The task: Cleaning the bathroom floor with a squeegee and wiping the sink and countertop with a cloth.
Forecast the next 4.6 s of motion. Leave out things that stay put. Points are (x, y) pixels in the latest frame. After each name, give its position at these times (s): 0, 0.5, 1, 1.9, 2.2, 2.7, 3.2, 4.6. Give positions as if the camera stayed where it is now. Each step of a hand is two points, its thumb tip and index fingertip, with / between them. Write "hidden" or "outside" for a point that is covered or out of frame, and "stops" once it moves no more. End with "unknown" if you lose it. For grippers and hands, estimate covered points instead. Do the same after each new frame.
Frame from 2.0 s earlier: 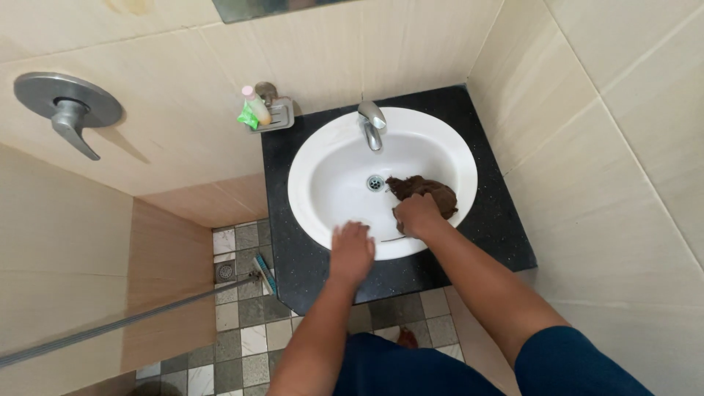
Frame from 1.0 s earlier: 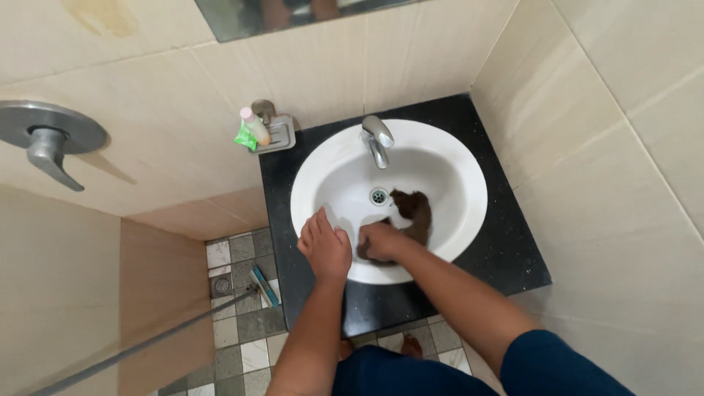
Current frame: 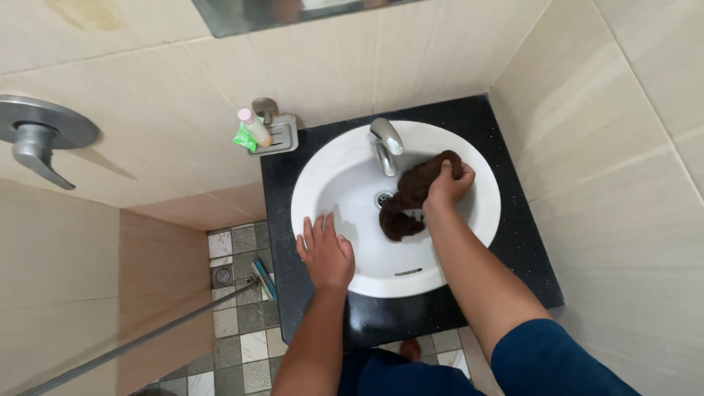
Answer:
brown cloth: (418, 189) (381, 196) (366, 234) (456, 214) (419, 197) (402, 201) (414, 198) (339, 214)
right hand: (446, 161)/(458, 165) (396, 162)/(411, 160) (341, 237)/(330, 228) (438, 211)/(439, 202) (422, 185)/(433, 177) (355, 199)/(361, 189) (394, 202)/(394, 207) (324, 190)/(331, 182)

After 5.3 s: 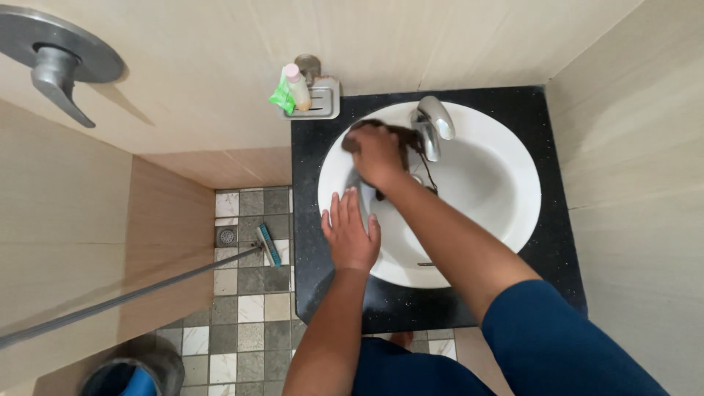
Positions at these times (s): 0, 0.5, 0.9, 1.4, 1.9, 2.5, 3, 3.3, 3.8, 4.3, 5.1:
brown cloth: (394, 143) (400, 215) (459, 225) (501, 202) (498, 206) (501, 200) (462, 159) (447, 149) (477, 148) (494, 192) (466, 278)
left hand: (373, 217)/(355, 190) (375, 218)/(354, 193) (373, 218)/(364, 203) (366, 219)/(365, 209) (377, 228)/(371, 213) (423, 244)/(412, 233) (422, 247)/(415, 234) (419, 245)/(415, 235) (421, 245)/(416, 236) (420, 246)/(415, 236) (416, 257)/(415, 240)
right hand: (355, 153)/(348, 137) (365, 231)/(358, 221) (441, 253)/(442, 246) (521, 194)/(525, 176) (521, 206)/(525, 191) (527, 192)/(534, 180) (467, 119)/(470, 107) (439, 111)/(433, 101) (502, 121)/(502, 104) (522, 188)/(520, 170) (490, 294)/(485, 273)

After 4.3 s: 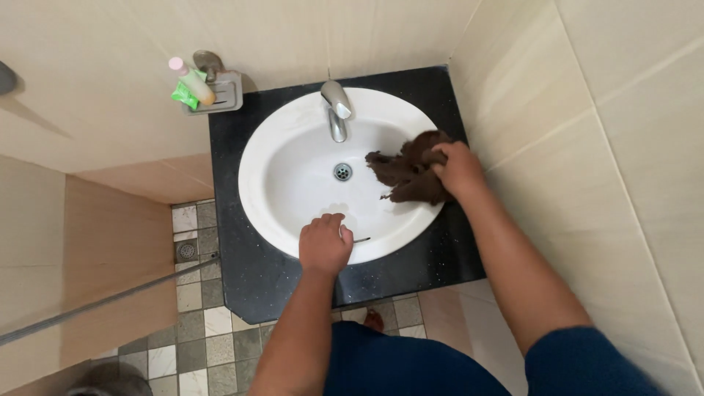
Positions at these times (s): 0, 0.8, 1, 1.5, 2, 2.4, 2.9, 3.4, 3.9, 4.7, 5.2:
brown cloth: (414, 171) (393, 254) (392, 275) (369, 251) (339, 252) (313, 248) (271, 210) (297, 242) (391, 228) (350, 215) (340, 177)
left hand: (344, 227)/(342, 220) (336, 237)/(337, 222) (326, 259)/(330, 243) (287, 264)/(290, 243) (275, 245)/(275, 221) (261, 235)/(258, 213) (269, 232)/(245, 206) (268, 235)/(242, 208) (282, 218)/(281, 204) (295, 206)/(284, 188) (295, 207)/(287, 190)
right hand: (436, 164)/(434, 148) (416, 266)/(410, 247) (416, 281)/(402, 266) (332, 262)/(324, 253) (300, 272)/(289, 243) (273, 245)/(260, 235) (251, 180)/(240, 167) (289, 230)/(277, 216) (385, 232)/(379, 233) (295, 199)/(300, 189) (371, 151)/(383, 155)

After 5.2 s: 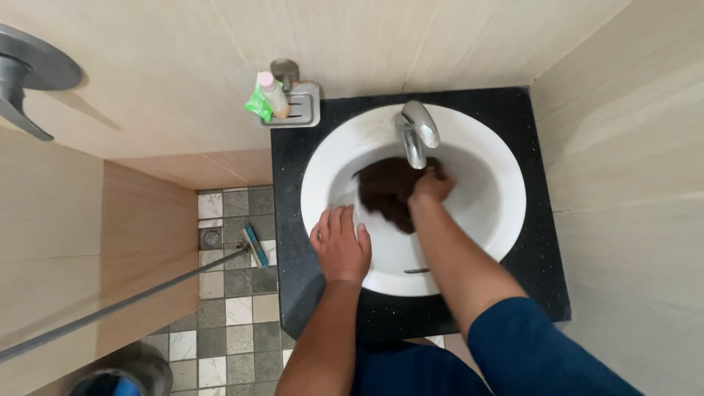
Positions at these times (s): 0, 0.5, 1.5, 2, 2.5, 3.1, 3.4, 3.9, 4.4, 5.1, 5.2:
brown cloth: (393, 189) (388, 190) (463, 216) (456, 171) (451, 163) (488, 211) (489, 259) (569, 317) (480, 258) (400, 253) (393, 241)
left hand: (362, 229)/(352, 209) (364, 225)/(354, 207) (364, 228)/(358, 215) (364, 226)/(359, 213) (366, 225)/(360, 213) (363, 223)/(359, 215) (360, 224)/(358, 217) (366, 238)/(362, 225) (367, 259)/(363, 239) (375, 248)/(371, 231) (375, 248)/(369, 229)
right hand: (431, 165)/(441, 169) (391, 173)/(401, 161) (481, 197)/(487, 179) (463, 129)/(470, 115) (460, 119)/(457, 103) (518, 198)/(509, 182) (519, 264)/(508, 248) (575, 270)/(556, 260) (471, 266)/(471, 226) (362, 227)/(357, 216) (357, 217)/(355, 199)

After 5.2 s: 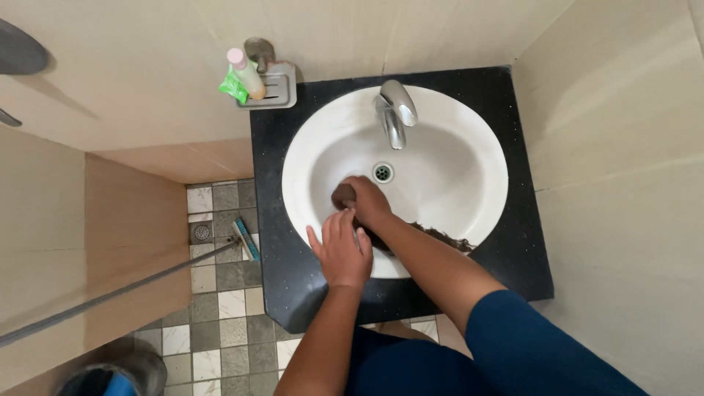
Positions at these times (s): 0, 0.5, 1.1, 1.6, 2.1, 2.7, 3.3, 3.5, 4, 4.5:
brown cloth: (380, 225) (401, 199) (383, 227) (331, 173) (334, 146) (309, 173) (309, 192) (321, 215) (377, 250) (404, 266)
left hand: (360, 231)/(354, 213) (359, 230)/(354, 214) (361, 232)/(356, 214) (362, 231)/(347, 206) (361, 228)/(357, 223) (361, 231)/(358, 226) (371, 245)/(369, 231) (363, 283)/(364, 274) (311, 265)/(291, 238) (308, 263)/(288, 236)
right hand: (343, 203)/(340, 185) (397, 162)/(396, 162) (356, 218)/(351, 205) (328, 154)/(343, 135) (317, 124)/(310, 99) (277, 143)/(273, 145) (287, 225)/(273, 224) (308, 241)/(293, 244) (348, 285)/(329, 279) (366, 298)/(352, 286)

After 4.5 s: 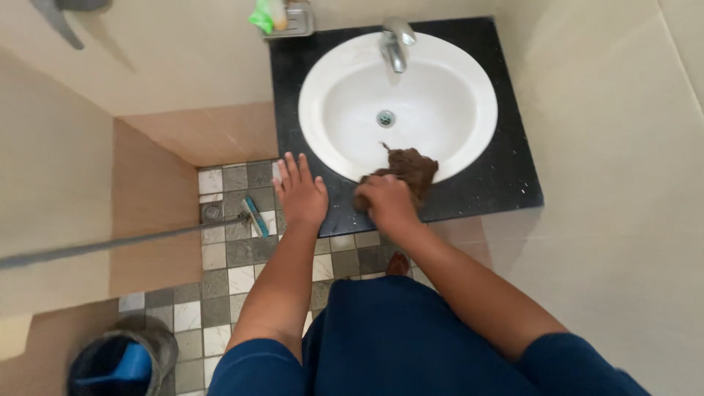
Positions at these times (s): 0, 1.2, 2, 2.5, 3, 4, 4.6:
brown cloth: (405, 176) (453, 170) (520, 167) (531, 169) (484, 186) (515, 160) (516, 173)
left hand: (319, 180)/(301, 158) (395, 194)/(385, 167) stops
right hand: (371, 209)/(359, 197) (430, 201)/(418, 185) (461, 212)/(451, 195) (496, 191)/(489, 173) (419, 197)/(412, 173) (464, 166)/(455, 152) (463, 183)/(461, 161)

